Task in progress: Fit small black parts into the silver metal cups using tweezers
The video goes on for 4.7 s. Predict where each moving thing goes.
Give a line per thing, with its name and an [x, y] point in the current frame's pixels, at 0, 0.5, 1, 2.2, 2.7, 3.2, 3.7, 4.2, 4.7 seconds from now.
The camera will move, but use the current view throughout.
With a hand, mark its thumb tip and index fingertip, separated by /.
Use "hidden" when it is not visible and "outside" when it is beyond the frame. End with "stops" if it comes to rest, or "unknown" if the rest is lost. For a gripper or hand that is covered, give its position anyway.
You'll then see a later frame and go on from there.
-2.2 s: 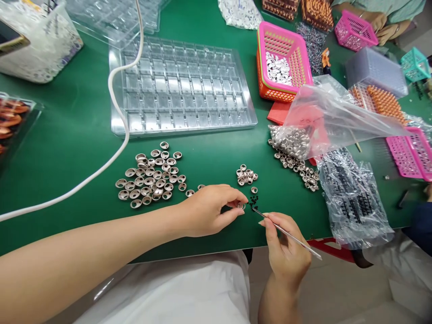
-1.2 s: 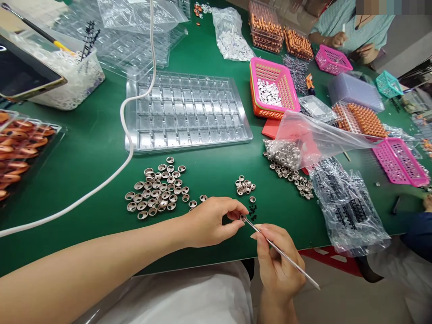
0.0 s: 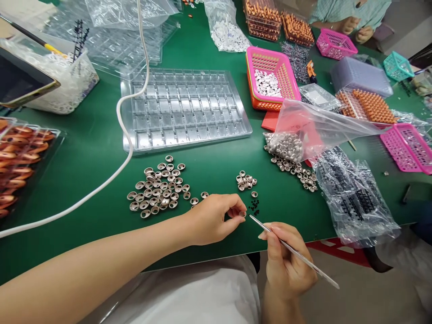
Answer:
metal tweezers: [294, 252] [295, 254] [290, 255] [278, 257] [280, 257] [278, 263] [276, 262] [280, 266] [299, 258]
left hand: [242, 218]/[244, 217] [240, 215]/[251, 211] [249, 227]/[241, 217] [246, 222]/[250, 214] [245, 218]/[250, 214] [246, 219]/[249, 214] stops
right hand: [270, 237]/[274, 232] [269, 239]/[274, 234] [266, 239]/[271, 234] [255, 238]/[259, 233] [259, 236]/[260, 233] [257, 238]/[259, 234] [256, 238]/[259, 235] [259, 240]/[262, 238] [275, 242]/[278, 235]

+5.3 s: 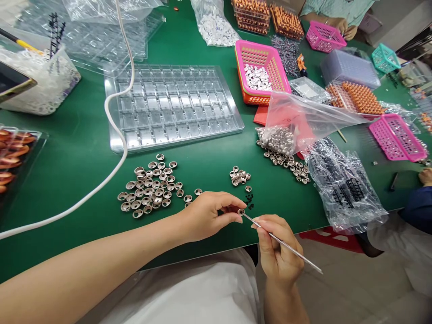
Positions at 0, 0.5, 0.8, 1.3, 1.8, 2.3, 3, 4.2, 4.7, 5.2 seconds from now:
metal tweezers: [282, 243] [281, 244] [280, 247] [280, 249] [270, 259] [261, 268] stops
silver metal cup: [240, 212] [240, 212] [240, 211] [240, 212] [243, 219] [244, 233] [246, 239] stops
left hand: [242, 217]/[247, 209] [241, 217]/[246, 209] [242, 217]/[245, 209] [243, 217]/[246, 210] [246, 228]/[249, 220] [250, 245]/[251, 236] [249, 247]/[252, 244] [248, 241]/[254, 240] [245, 239]/[253, 242] [245, 239]/[252, 241]

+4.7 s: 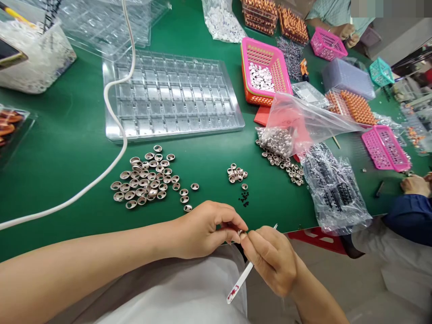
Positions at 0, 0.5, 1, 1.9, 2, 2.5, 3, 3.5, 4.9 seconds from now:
metal tweezers: [250, 266] [252, 265] [254, 258] [254, 257] [254, 258] [253, 265] [252, 268] [252, 263] [275, 251]
silver metal cup: [241, 233] [241, 233] [243, 225] [242, 231] [242, 231] [242, 234] [241, 235] [242, 232] [243, 224]
left hand: [239, 235]/[246, 238] [239, 235]/[246, 237] [245, 235]/[247, 230] [243, 236]/[246, 236] [243, 236]/[247, 237] [240, 237]/[247, 240] [240, 237]/[248, 241] [238, 235]/[247, 239] [247, 233]/[247, 223]
right hand: [257, 259]/[239, 243] [252, 248]/[239, 241] [259, 245]/[245, 235] [255, 249]/[242, 238] [255, 250]/[241, 240] [260, 261]/[240, 242] [261, 262]/[240, 242] [258, 256]/[237, 242] [261, 233]/[263, 230]

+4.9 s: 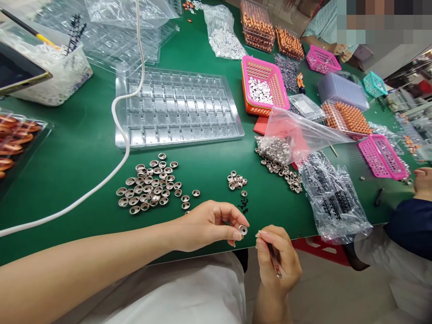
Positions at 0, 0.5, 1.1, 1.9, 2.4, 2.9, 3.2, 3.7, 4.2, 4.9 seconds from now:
metal tweezers: [273, 258] [273, 260] [275, 246] [275, 239] [304, 238] [294, 229] [288, 228] [281, 225] stops
silver metal cup: [242, 230] [243, 231] [239, 222] hidden hidden [199, 218] hidden hidden hidden hidden
silver metal cup: [244, 193] [244, 193] [244, 193] [244, 193] [244, 193] [239, 201] [235, 207] stops
left hand: [246, 239]/[246, 230] [247, 243]/[245, 232] [238, 228]/[243, 225] [208, 210]/[206, 215] [239, 199]/[242, 191] [243, 193]/[243, 192] [234, 211]/[238, 210] [231, 208]/[237, 207] stops
right hand: [260, 240]/[261, 237] [260, 241]/[261, 239] [265, 240]/[262, 234] [265, 233]/[261, 227] [313, 241]/[289, 224] [291, 227]/[287, 222] [276, 223]/[278, 219] [265, 222]/[269, 219] [263, 222]/[268, 219] [262, 221]/[268, 219]

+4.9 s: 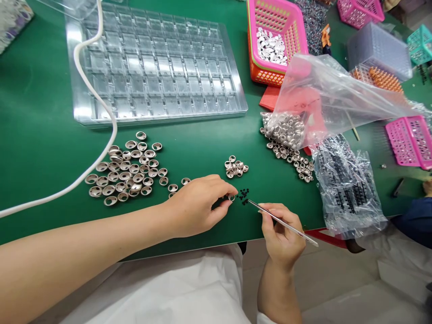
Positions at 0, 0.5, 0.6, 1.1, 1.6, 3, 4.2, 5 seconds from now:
metal tweezers: [283, 223] [282, 226] [283, 226] [284, 243] [285, 267] [282, 258] [284, 260] [280, 265]
silver metal cup: [232, 197] [232, 197] [232, 196] [238, 213] [239, 216] [235, 216] stops
small black part: [246, 201] [246, 201] [245, 202] [243, 209] [239, 218] stops
left hand: [228, 200]/[235, 198] [228, 199]/[235, 197] [228, 199]/[235, 197] [236, 217]/[245, 212] [236, 222]/[245, 215] [239, 226]/[241, 216] [238, 221]/[245, 213] [239, 221]/[243, 213]

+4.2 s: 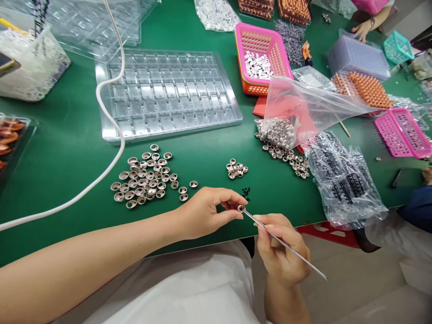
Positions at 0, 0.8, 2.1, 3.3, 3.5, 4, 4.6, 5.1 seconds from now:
metal tweezers: [284, 244] [281, 248] [293, 262] [259, 253] [260, 253] [258, 258] [261, 262] [263, 263]
silver metal cup: [241, 208] [240, 208] [243, 217] [244, 225] stops
left hand: [242, 214]/[247, 207] [242, 214]/[245, 208] [247, 227]/[248, 218] [247, 228]/[250, 228] [245, 227]/[252, 228] [243, 226]/[252, 232] [245, 228]/[252, 230] [245, 228]/[252, 228]
right hand: [260, 230]/[266, 230] [257, 232]/[262, 232] [277, 237]/[270, 227] [253, 237]/[242, 229] [254, 238]/[243, 232] [253, 240]/[242, 234] [258, 245]/[245, 234] [259, 242]/[249, 234]

